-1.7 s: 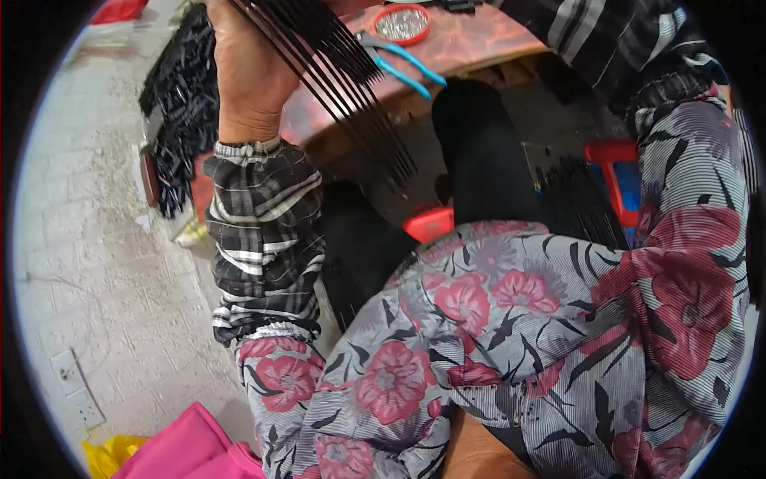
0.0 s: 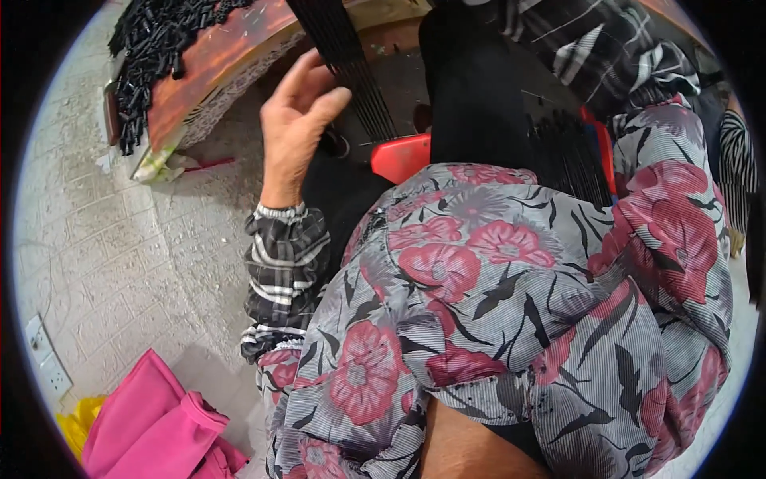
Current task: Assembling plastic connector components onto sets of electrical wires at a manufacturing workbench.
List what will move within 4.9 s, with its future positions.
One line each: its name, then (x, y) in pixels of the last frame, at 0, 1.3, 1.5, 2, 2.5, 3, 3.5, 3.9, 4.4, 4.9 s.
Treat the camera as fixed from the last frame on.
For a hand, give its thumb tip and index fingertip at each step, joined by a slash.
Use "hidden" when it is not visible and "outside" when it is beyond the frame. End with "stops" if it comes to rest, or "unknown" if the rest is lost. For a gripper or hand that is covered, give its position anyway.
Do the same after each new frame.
bundle of black umbrella ribs: (341, 54) (273, 87) (275, 88) (260, 94) (339, 158) (339, 169) (337, 181) (339, 171) (330, 173) (321, 163)
left hand: (348, 98)/(333, 65) (327, 146)/(329, 136) (177, 102)/(202, 75) (137, 47)/(176, 0) (233, 164)/(246, 141) (277, 113)/(277, 98) (273, 129)/(273, 115) (279, 119)/(280, 109) (272, 127)/(272, 116) (272, 127)/(270, 113)
right hand: outside (288, 142)/(306, 132) (296, 145)/(313, 135) (306, 146)/(300, 136) (299, 141)/(320, 158) (285, 140)/(308, 158) (287, 140)/(314, 155) (290, 132)/(320, 149) (287, 133)/(308, 153) (288, 131)/(303, 153)

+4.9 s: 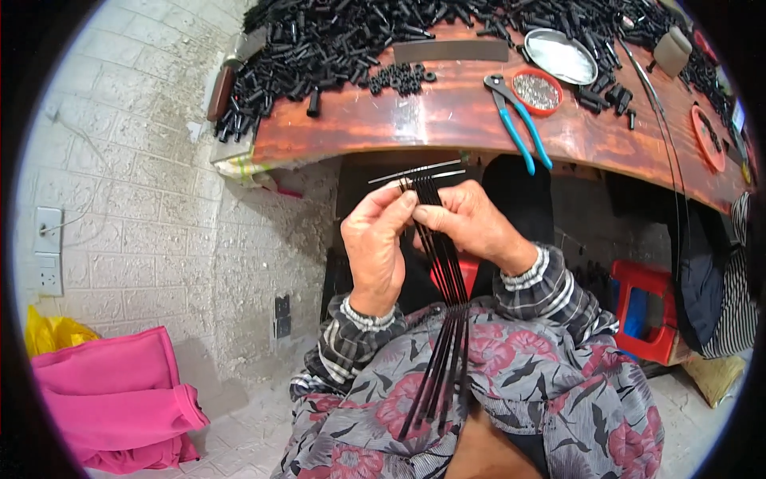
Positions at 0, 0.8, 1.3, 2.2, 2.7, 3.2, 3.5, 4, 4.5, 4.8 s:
bundle of black umbrella ribs: (442, 257) (446, 256) (450, 246) (457, 244) (463, 260) stops
slim black plastic connector: hidden hidden hidden (371, 110) (411, 160) (416, 157) (415, 156) (412, 155) (414, 161) (418, 162)
wide black plastic sleeve connector: hidden hidden hidden (352, 132) (387, 171) (388, 173) (387, 170) (384, 169) (388, 176) (393, 180)
left hand: (416, 210)/(415, 196) (328, 109)/(316, 95) (319, 81)/(321, 70) (368, 120)/(374, 101) (405, 160)/(411, 140) (411, 166)/(416, 139) (410, 166)/(416, 138) (408, 163)/(414, 137) (407, 168)/(413, 141) (411, 172)/(415, 144)
right hand: (428, 221)/(428, 241) (438, 217)/(434, 234) (444, 210)/(439, 226) (446, 210)/(441, 223) (445, 220)/(443, 233) stops

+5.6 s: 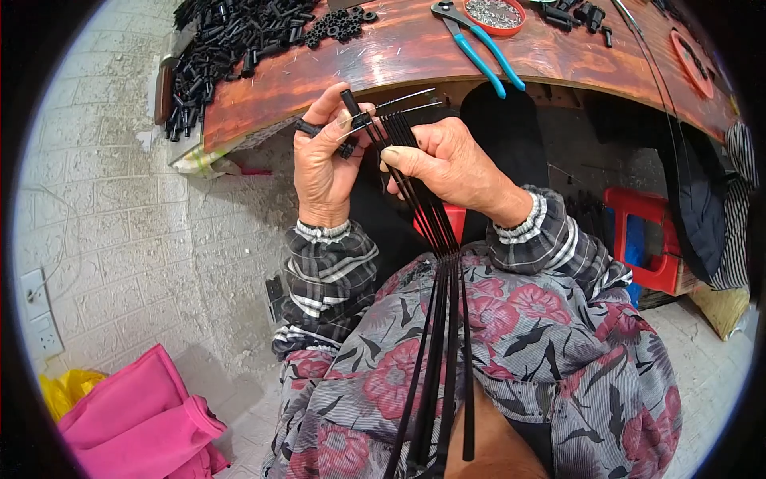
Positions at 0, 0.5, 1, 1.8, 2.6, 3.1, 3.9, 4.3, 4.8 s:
bundle of black umbrella ribs: (426, 210) (419, 209) (407, 203) (409, 205) (403, 206) (406, 200) (401, 200) (412, 203) (422, 201)
slim black plastic connector: (353, 108) (346, 108) (327, 103) (329, 104) (318, 104) (316, 106) (313, 110) (330, 112) (335, 111)
wide black plastic sleeve connector: (326, 137) (323, 157) (310, 145) (310, 150) (299, 156) (299, 155) (300, 158) (317, 159) (322, 155)
left hand: (352, 129)/(349, 97) (353, 144)/(353, 108) (338, 121)/(338, 106) (336, 122)/(332, 105) (321, 127)/(320, 111) (316, 129)/(319, 113) (308, 136)/(316, 112) (335, 134)/(332, 108) (334, 135)/(313, 101)
right hand: (397, 163)/(400, 179) (385, 160)/(394, 177) (372, 149)/(387, 164) (372, 151)/(391, 163) (359, 152)/(371, 163) (361, 147)/(394, 173) (357, 145)/(400, 170) (378, 150)/(414, 166) (383, 143)/(425, 167)

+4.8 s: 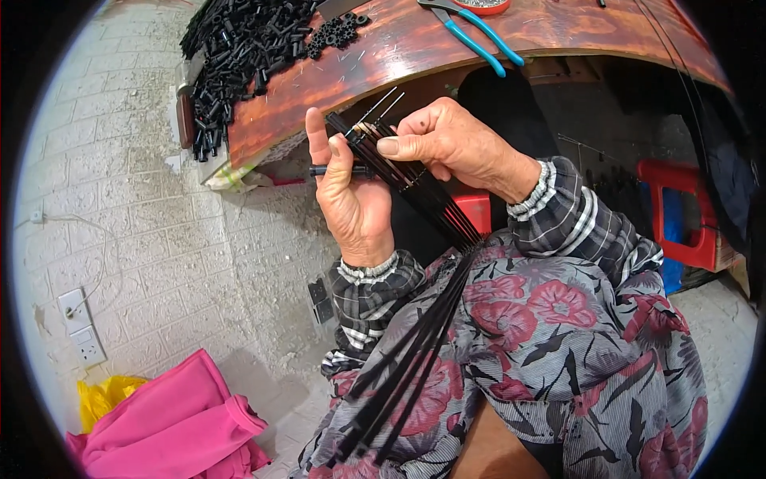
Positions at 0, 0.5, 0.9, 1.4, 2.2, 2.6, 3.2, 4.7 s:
slim black plastic connector: (342, 128) (349, 121) (351, 122) (354, 122) (365, 127) (382, 104) (379, 114) (381, 107)
wide black plastic sleeve connector: (336, 170) (339, 165) (334, 165) (345, 165) (351, 168) (342, 173) (336, 79) (360, 78)
left hand: (344, 151)/(322, 121) (351, 145)/(332, 112) (355, 148)/(339, 114) (355, 148)/(343, 117) (386, 160)/(356, 111) (345, 153)/(353, 131) (337, 70)/(360, 50) (367, 81)/(384, 52)
right hand: (389, 154)/(433, 171) (395, 153)/(437, 169) (398, 149)/(428, 163) (402, 148)/(419, 155) (399, 151)/(374, 127) (414, 134)/(398, 126) (412, 141)/(399, 137) (420, 136)/(416, 146)

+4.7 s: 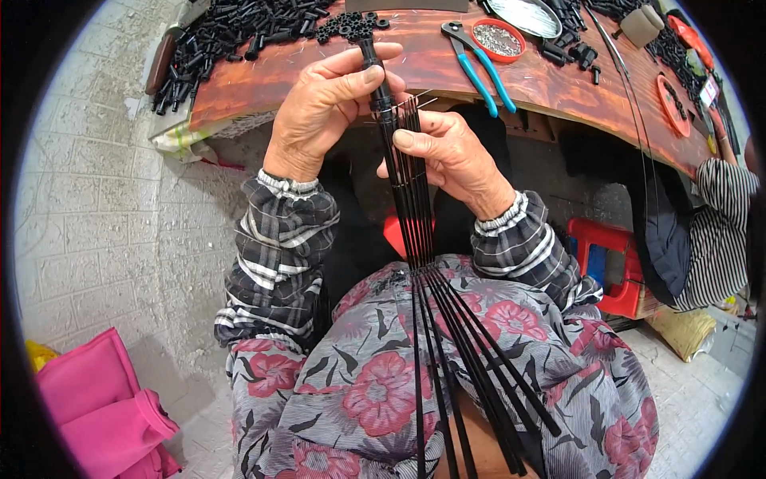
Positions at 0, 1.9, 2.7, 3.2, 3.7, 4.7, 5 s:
bundle of black umbrella ribs: (413, 210) (410, 206) (410, 211) (434, 213) (383, 201) (369, 187) (368, 186)
wide black plastic sleeve connector: (375, 74) (364, 89) (364, 91) (387, 80) (337, 85) (316, 89) (313, 91)
left hand: (384, 79)/(403, 59) (370, 148)/(378, 89) (349, 163)/(374, 116) (373, 373)/(395, 179) (363, 143)/(340, 125) (330, 133)/(322, 109) (327, 131)/(319, 109)
right hand: (410, 145)/(399, 153) (392, 149)/(376, 145) (387, 159)/(368, 154) (406, 143)/(388, 124) (368, 154)/(354, 118) (355, 166)/(387, 175) (356, 163)/(384, 177)

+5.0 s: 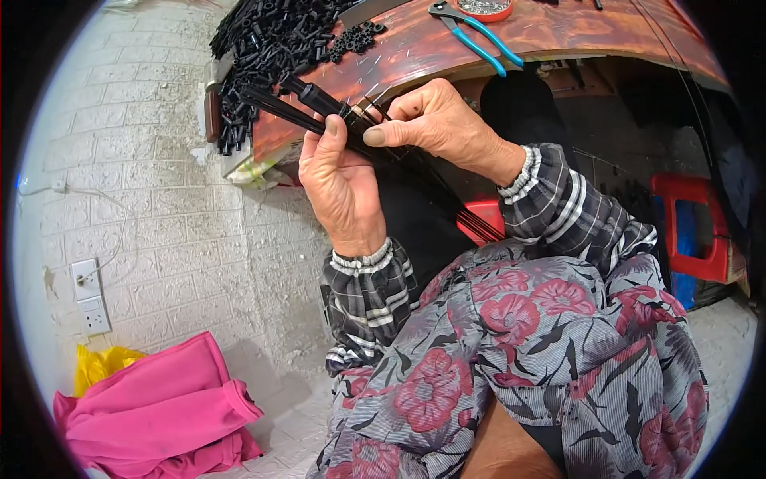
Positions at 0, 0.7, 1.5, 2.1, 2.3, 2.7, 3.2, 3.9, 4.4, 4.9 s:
bundle of black umbrella ribs: (397, 165) (398, 158) (393, 162) (392, 163) (393, 161) (393, 159) (395, 156) (387, 161) stops
left hand: (342, 128)/(332, 113) (339, 121)/(335, 113) (343, 128)/(339, 115) (339, 124)/(342, 107) (338, 113)/(343, 103) (326, 116)/(341, 106) (337, 109)/(341, 96) (331, 122)/(341, 105) (328, 111)/(333, 98) (335, 112)/(343, 104)
right hand: (379, 148)/(413, 154) (374, 136)/(397, 144) (377, 142)/(403, 148) (368, 141)/(396, 153) (365, 139)/(391, 151) (365, 135)/(387, 145) (365, 134)/(383, 141) (364, 143)/(380, 145) (357, 135)/(380, 143) (368, 140)/(379, 146)

